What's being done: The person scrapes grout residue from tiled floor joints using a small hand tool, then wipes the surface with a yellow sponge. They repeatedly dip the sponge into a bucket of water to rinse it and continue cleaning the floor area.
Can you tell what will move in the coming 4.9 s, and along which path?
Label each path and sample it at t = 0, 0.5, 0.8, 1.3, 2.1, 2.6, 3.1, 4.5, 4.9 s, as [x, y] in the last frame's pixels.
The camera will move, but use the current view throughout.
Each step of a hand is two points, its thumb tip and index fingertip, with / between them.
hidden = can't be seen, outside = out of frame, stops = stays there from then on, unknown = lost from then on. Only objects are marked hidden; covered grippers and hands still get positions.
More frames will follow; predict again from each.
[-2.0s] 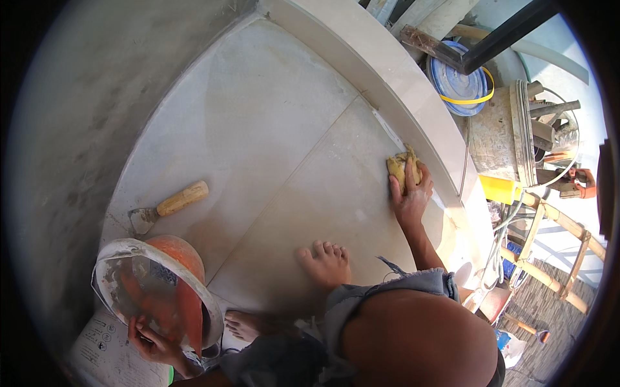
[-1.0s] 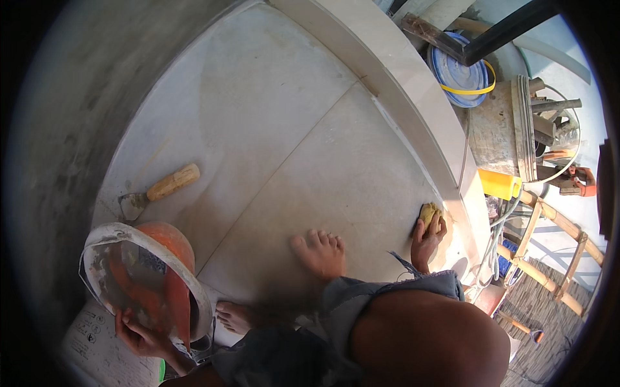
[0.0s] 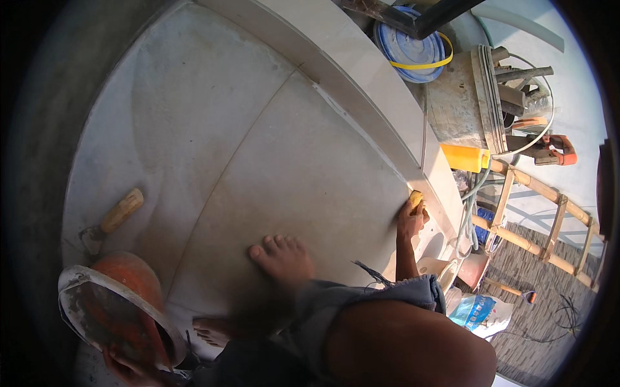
yellow sponge: [416, 201] [422, 211] [412, 197] [211, 184] [193, 245] [222, 108] [188, 261] [142, 264] [176, 215]
cement-stained orange bucket with wire handle: [119, 310] [118, 320] [119, 319] [130, 310] [133, 301] [128, 305] [124, 370] [126, 381] [133, 381]
left hand: [106, 354]/[100, 350] [109, 356]/[103, 348] [112, 365]/[106, 356] [114, 359]/[109, 353] [118, 357]/[110, 352] [80, 342]/[79, 334] unknown
right hand: [406, 201]/[419, 200] [419, 214]/[428, 213] [405, 198]/[413, 196] [224, 210]/[210, 190] [211, 265]/[190, 257] [221, 130]/[220, 100] [214, 271]/[188, 269] [164, 277]/[142, 269] [189, 243]/[168, 227]

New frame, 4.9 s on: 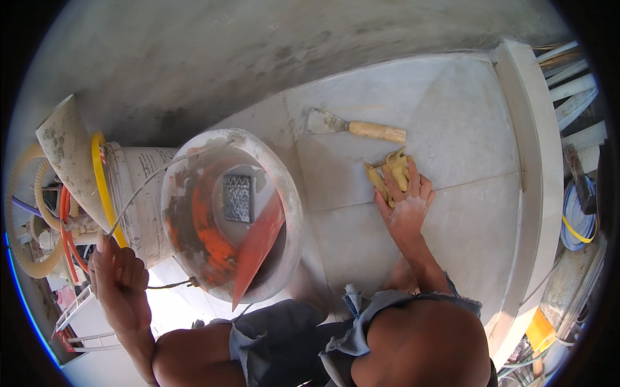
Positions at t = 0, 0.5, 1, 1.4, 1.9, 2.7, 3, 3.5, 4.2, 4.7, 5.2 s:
yellow sponge: [388, 174] [390, 183] [343, 246] [414, 223] [494, 260] [361, 349] [340, 336] [334, 350] [263, 312] [352, 329] [288, 361]
cement-stained orange bucket with wire handle: [232, 215] [223, 218] [225, 211] [221, 217] [209, 234] [217, 236] [236, 232] [254, 211] [268, 198] stops
small grey block hand float: hidden hidden hidden hidden hidden hidden hidden hidden hidden [355, 328] [297, 330]
left hand: [92, 241]/[107, 265] [82, 233]/[100, 267] [85, 213]/[98, 241] [90, 209]/[99, 246] [78, 213]/[93, 255] [83, 189]/[92, 229] [102, 216]/[112, 235] [101, 193]/[117, 210] [209, 288]/[211, 277] [204, 299]/[200, 287] [204, 295]/[199, 284]
right hand: [373, 197]/[378, 174] [376, 205]/[377, 182] [355, 262]/[345, 249] [398, 247]/[407, 227] [466, 272]/[489, 256] [335, 350]/[349, 348] [325, 339]/[337, 340] [321, 352]/[338, 355] [256, 316]/[268, 316] [331, 317]/[358, 324] [288, 369]/[296, 368]

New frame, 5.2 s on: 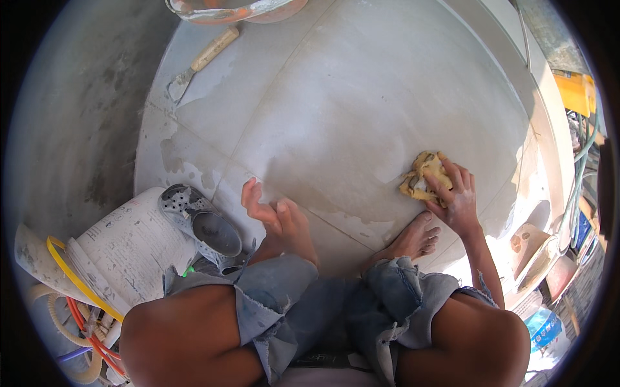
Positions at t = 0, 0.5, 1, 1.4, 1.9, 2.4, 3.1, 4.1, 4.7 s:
yellow sponge: [425, 176] [372, 159] [365, 188] [501, 149] [511, 123] [442, 107] [446, 241] [434, 183] [347, 172]
small grey block hand float: [392, 97] [364, 164] [456, 152] [504, 147] [475, 127] [436, 105] [444, 239] hidden [350, 189]
left hand: [281, 200]/[263, 188] [272, 193]/[256, 179] [269, 185]/[254, 172] [263, 178]/[247, 165] [267, 175]/[250, 161] [269, 170]/[251, 157] unknown
right hand: [435, 191]/[440, 165] [383, 174]/[390, 142] [371, 205]/[375, 178] [484, 152]/[504, 147] [499, 130]/[516, 128] [432, 127]/[453, 106] [430, 245]/[455, 237] [458, 188]/[433, 169] [355, 210]/[360, 173]

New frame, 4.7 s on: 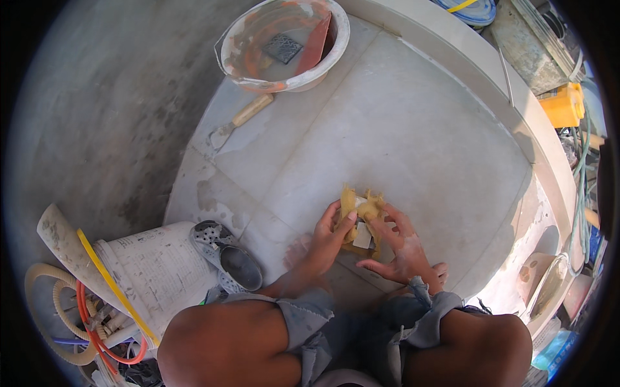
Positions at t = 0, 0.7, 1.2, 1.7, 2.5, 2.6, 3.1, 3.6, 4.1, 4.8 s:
yellow sponge: [360, 219] [355, 216] [339, 215] [315, 202] [286, 33] [288, 32] [283, 39] [275, 39] [270, 41] [279, 46]
small grey block hand float: [362, 233] [361, 209] [361, 211] [410, 182] [401, 189] stops
left hand: [354, 212]/[352, 199] [345, 211]/[346, 208] [325, 212]/[333, 204] [316, 187]/[316, 179] [284, 42]/[274, 31] [285, 38]/[275, 28] [299, 21]/[292, 27] [287, 27]/[284, 33] [269, 15]/[273, 32] [276, 10]/[265, 16]
right hand: [367, 253]/[371, 218] [360, 248]/[360, 222] [370, 235]/[374, 206] [420, 200]/[423, 179] [397, 211]/[410, 189] [399, 210]/[412, 188] stops

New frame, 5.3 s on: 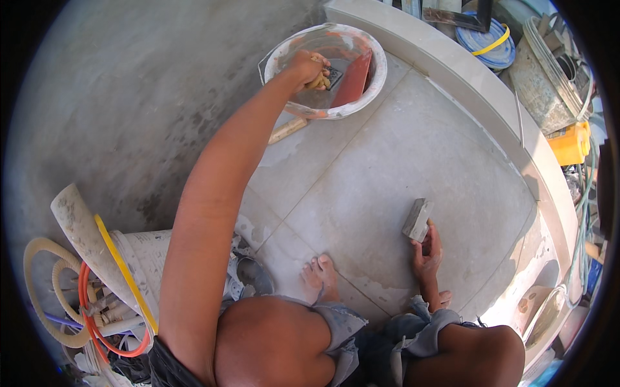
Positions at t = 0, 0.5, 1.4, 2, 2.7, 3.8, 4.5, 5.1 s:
yellow sponge: [319, 78] [312, 67] [301, 48] [297, 59] [323, 90] hidden [307, 64] [306, 69]
small grey block hand float: [418, 220] [415, 219] [410, 217] [409, 217] [413, 221] [406, 214] stops
left hand: [330, 53]/[328, 64] [327, 36]/[320, 55] [323, 56]/[300, 43] [298, 54]/[291, 43] [308, 104]/[312, 96] [286, 90]/[276, 78] [307, 65]/[306, 53] [313, 52]/[313, 50]
right hand: [414, 239]/[428, 220] [413, 239]/[425, 220] [405, 238]/[420, 217] [403, 237]/[420, 216] [406, 240]/[422, 220] [397, 237]/[415, 214] [402, 236]/[418, 217] [403, 236]/[419, 216]

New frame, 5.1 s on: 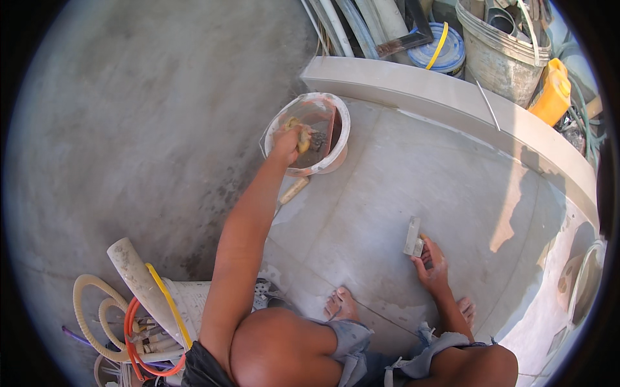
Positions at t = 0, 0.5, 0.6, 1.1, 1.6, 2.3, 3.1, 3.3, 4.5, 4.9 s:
yellow sponge: [299, 136] [302, 141] [301, 142] [304, 149] [303, 141] [300, 128] [386, 171] [430, 179] [456, 273] [449, 259]
small grey block hand float: [414, 237] [415, 237] [413, 237] [414, 238] [414, 238] [413, 239] [450, 236] [422, 242] hidden [449, 280]
left hand: [300, 121]/[301, 119] [299, 115]/[304, 126] [301, 116]/[305, 127] [301, 118]/[304, 125] [295, 110]/[300, 119] [299, 117]/[299, 120] [403, 123]/[400, 120] [447, 171]/[448, 144] [419, 327]/[505, 222] [425, 304]/[475, 227]
right hand: [413, 258]/[422, 235] [416, 257]/[425, 235] [415, 258]/[424, 236] [414, 258]/[424, 236] [414, 259]/[424, 236] [413, 261]/[422, 239] [450, 260]/[464, 239] [439, 259]/[447, 252] [429, 276]/[451, 238] [425, 280]/[449, 239]

